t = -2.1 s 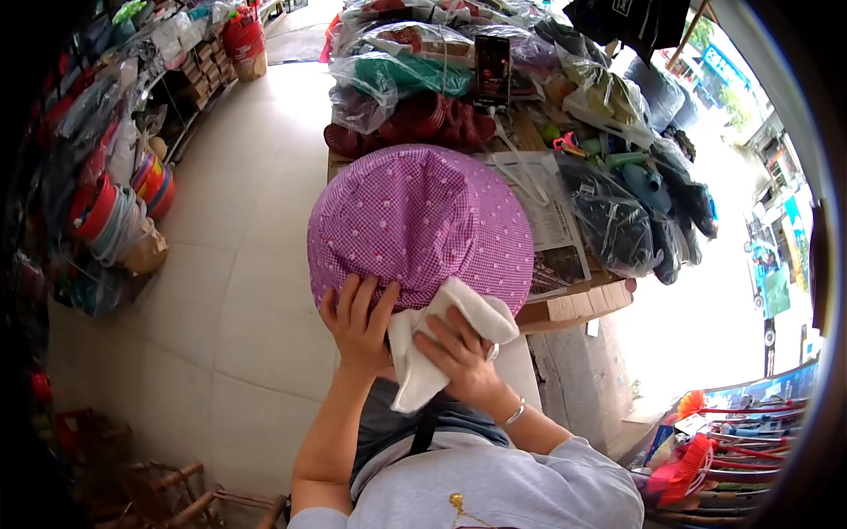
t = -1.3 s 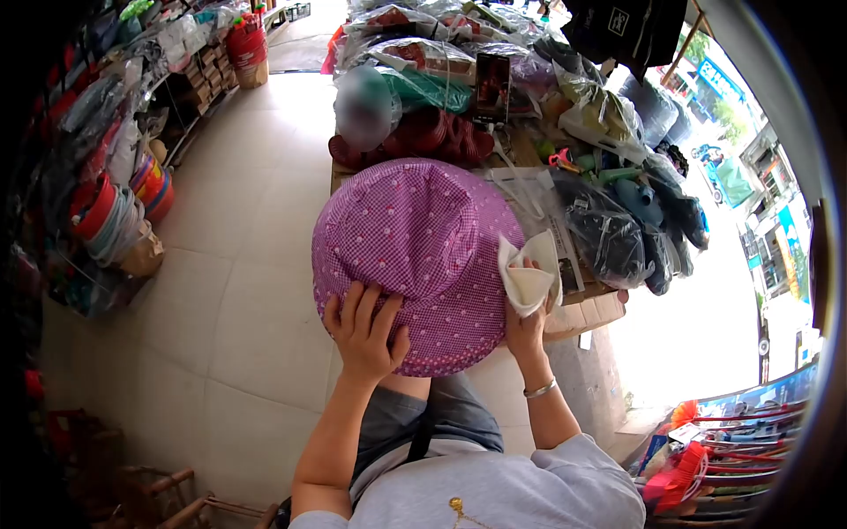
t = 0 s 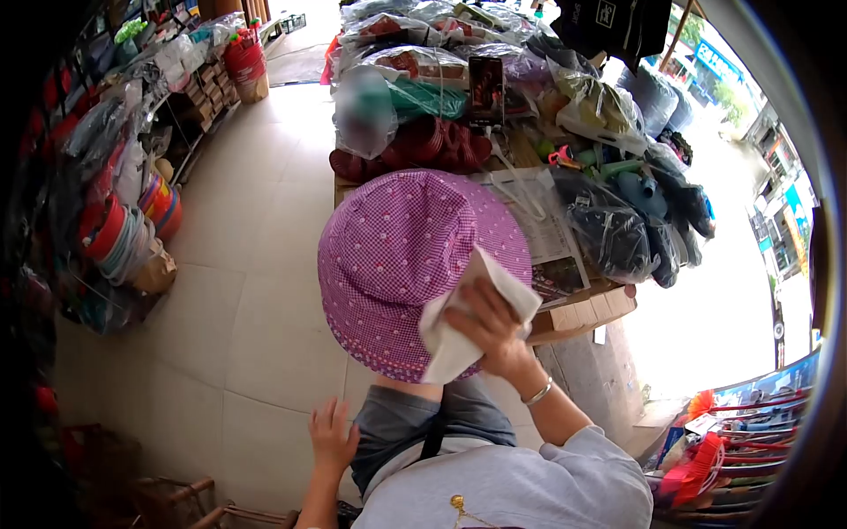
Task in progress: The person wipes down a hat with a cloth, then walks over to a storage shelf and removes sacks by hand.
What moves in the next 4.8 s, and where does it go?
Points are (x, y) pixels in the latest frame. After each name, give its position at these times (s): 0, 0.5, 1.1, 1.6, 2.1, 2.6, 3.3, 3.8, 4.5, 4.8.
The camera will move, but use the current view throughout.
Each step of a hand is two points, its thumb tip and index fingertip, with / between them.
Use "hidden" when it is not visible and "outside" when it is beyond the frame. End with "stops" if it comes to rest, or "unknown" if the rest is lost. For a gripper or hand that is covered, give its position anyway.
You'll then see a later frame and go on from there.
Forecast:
white wiping cloth: (474, 312) (529, 234) stops
left hand: (355, 428)/(344, 404) (348, 497)/(351, 482) (354, 514)/(355, 508) (358, 492)/(356, 490) (409, 444)/(397, 445) (396, 453)/(392, 455) (304, 449)/(311, 443) (322, 490)/(340, 481) (416, 395)/(428, 394) (391, 419)/(398, 408)
right hand: (467, 337)/(446, 314) (499, 278)/(514, 241) (401, 458)/(397, 460) (454, 444)/(453, 441) (480, 432)/(488, 430) (454, 426)/(464, 419) (481, 414)/(485, 411) (396, 449)/(383, 436) (511, 437)/(501, 426) (479, 415)/(471, 407)

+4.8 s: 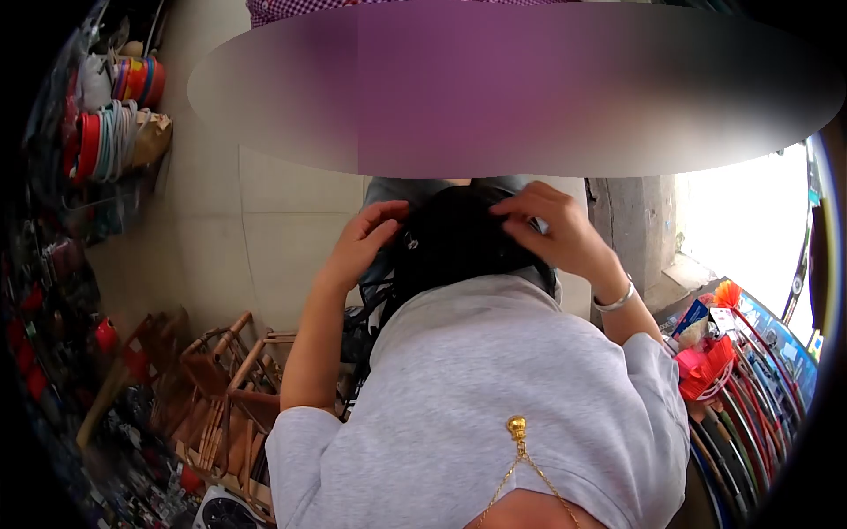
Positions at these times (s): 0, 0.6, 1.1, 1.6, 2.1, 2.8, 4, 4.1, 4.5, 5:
left hand: (393, 221)/(403, 204) (365, 211)/(375, 195) (374, 206)/(380, 188) (367, 209)/(375, 192) (374, 204)/(380, 186) (392, 210)/(400, 191) (425, 241)/(429, 203) (432, 237)/(439, 202) (435, 244)/(443, 218) (446, 248)/(449, 188)
right hand: (512, 227)/(501, 212) (386, 221)/(390, 209) (388, 247)/(402, 223) (379, 234)/(401, 217) (395, 237)/(403, 219) (399, 229)/(404, 205) (559, 229)/(550, 203) (521, 255)/(506, 221) (508, 300)/(515, 287) (519, 239)/(511, 232)

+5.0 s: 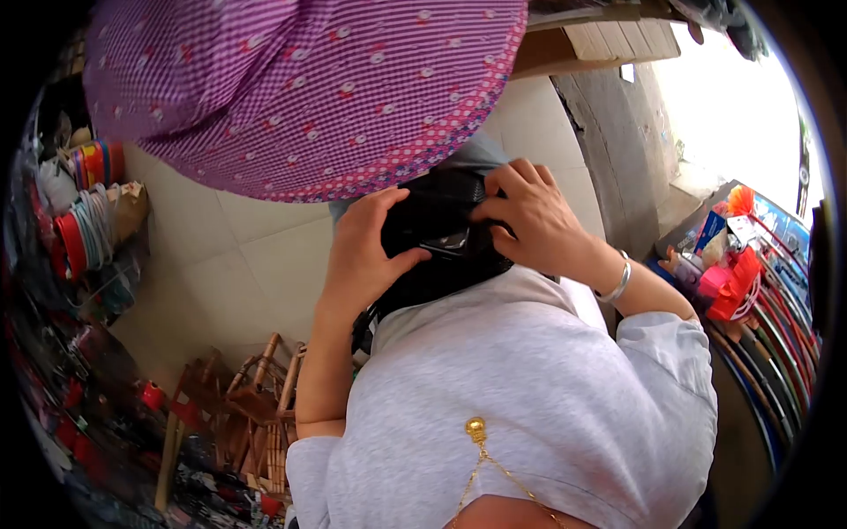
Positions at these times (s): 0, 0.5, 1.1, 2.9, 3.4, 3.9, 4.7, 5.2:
left hand: (420, 256)/(403, 195) (425, 250)/(387, 186) (461, 257)/(430, 164) (444, 268)/(430, 173) (444, 269)/(429, 175) unknown
right hand: (495, 228)/(483, 222) (473, 222)/(457, 206) (488, 229)/(449, 223) (506, 271)/(491, 240) unknown

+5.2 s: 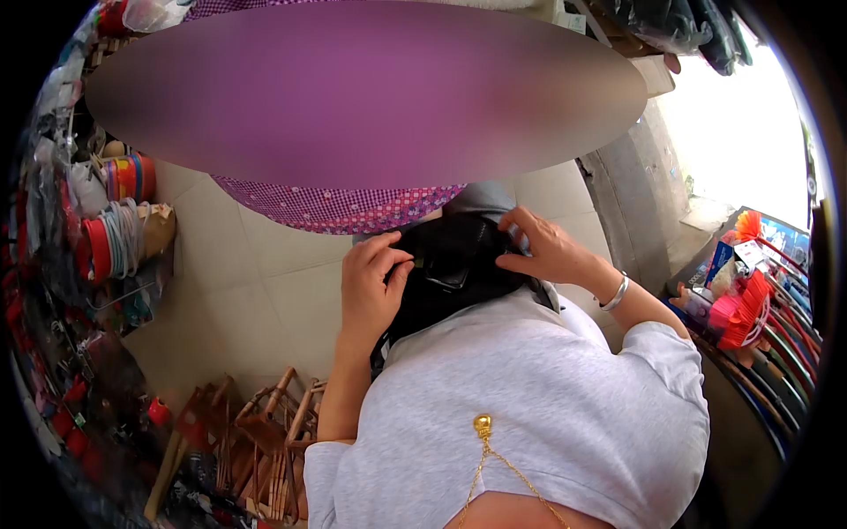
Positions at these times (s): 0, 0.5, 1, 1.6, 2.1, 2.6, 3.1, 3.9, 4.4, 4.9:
purple checked sun hat stack: (337, 172) (337, 172) (337, 172) (337, 172) (337, 172) (337, 172) (337, 172) (314, 85) (325, 90) (332, 94)
white wiping cloth: hidden outside outside outside outside outside (356, 128) outside (405, 1) (405, 1)
left hand: (409, 267)/(402, 256) (418, 300)/(399, 288) (396, 294)/(384, 282) (411, 233)/(425, 219) (463, 252)/(462, 247) (361, 331)/(368, 333) (208, 216)/(176, 199) (267, 136)/(223, 108) (281, 150)/(234, 123) (291, 162)/(249, 136)
right hand: (500, 265)/(499, 239) (496, 250)/(498, 249) (463, 222)/(464, 218) (367, 321)/(348, 313) (517, 191)/(504, 178) outside (355, 198)/(318, 162) (394, 30)/outside unknown

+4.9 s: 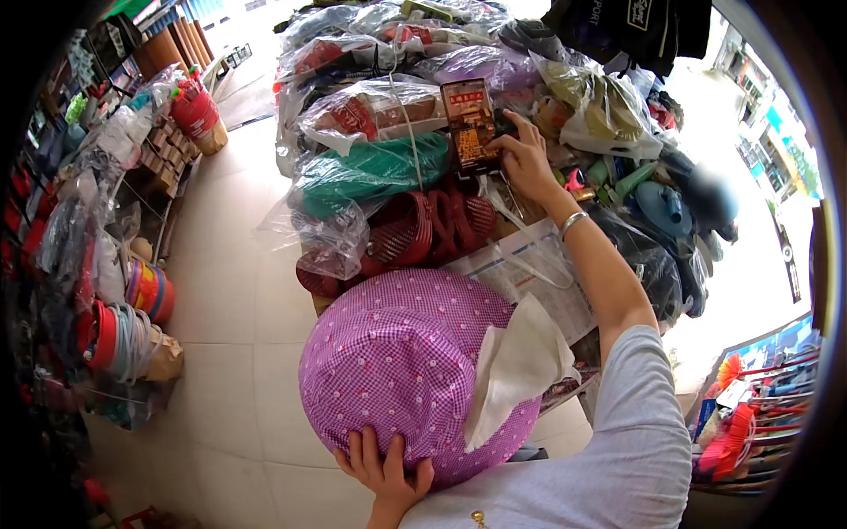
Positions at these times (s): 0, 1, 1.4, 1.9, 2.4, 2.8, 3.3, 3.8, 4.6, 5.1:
purple checked sun hat stack: (416, 376) (418, 398) (436, 409) (422, 397) (457, 396) (475, 420) (467, 407) (461, 411) (457, 413) (452, 411)
white wiping cloth: (516, 365) (487, 425) (539, 349) (503, 418) (570, 364) (565, 321) (533, 307) (454, 341) (425, 390) (411, 308)
left hand: (425, 461)/(391, 435) (426, 457)/(395, 432) (429, 459)/(395, 436) (370, 454)/(325, 436) (430, 474)/(369, 451) (466, 463)/(435, 443) (465, 454)/(445, 435) (464, 454)/(443, 436) (460, 458)/(443, 441) (460, 461)/(444, 442)
right hand: (510, 154)/(491, 146) (488, 448)/(488, 383) (501, 375)/(508, 328) (496, 425)/(488, 392) (548, 394)/(542, 364) (550, 349)/(544, 331) (513, 345)/(516, 309) (461, 363)/(445, 330) (447, 375)/(412, 371) (384, 319)/(383, 294)

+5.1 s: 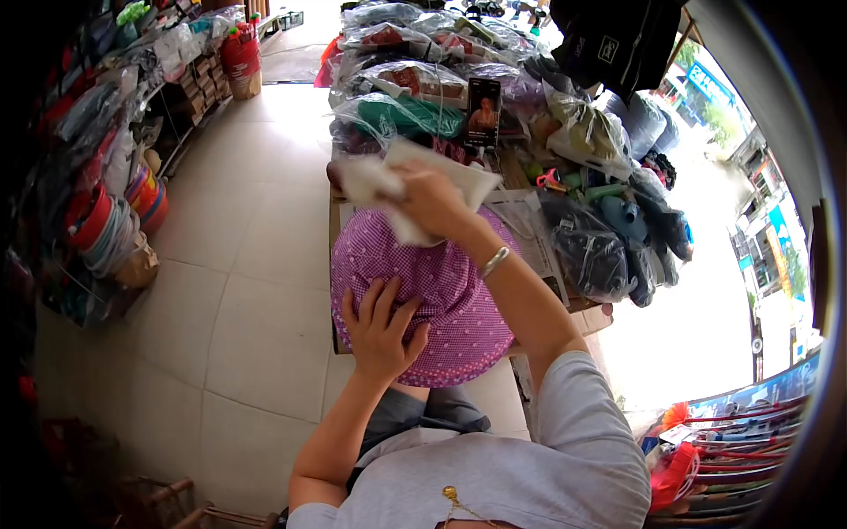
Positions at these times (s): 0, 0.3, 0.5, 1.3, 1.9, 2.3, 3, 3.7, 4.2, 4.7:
purple checked sun hat stack: (425, 284) (424, 285) (423, 284) (424, 275) (429, 276) (437, 273) (446, 277) (441, 278) (425, 286) (431, 292)
white wiping cloth: (417, 188) (423, 197) (498, 215) (511, 258) (510, 287) (506, 290) (520, 290) (498, 341) (488, 379) (554, 259)
left hand: (425, 322)/(414, 301) (423, 321)/(410, 302) (423, 322)/(410, 303) (421, 321)/(409, 299) (422, 322)/(409, 298) (421, 325)/(408, 297) (424, 326)/(408, 298) (375, 253)/(361, 211) (355, 233)/(349, 219) (382, 373)/(316, 342)
right hand: (396, 191)/(398, 180) (420, 196)/(422, 200) (484, 218)/(486, 222) (492, 254)/(491, 239) (495, 303)/(490, 263) (493, 296)/(489, 271) (491, 300)/(502, 263) (478, 354)/(485, 326) (484, 378)/(479, 364) (553, 257)/(533, 255)

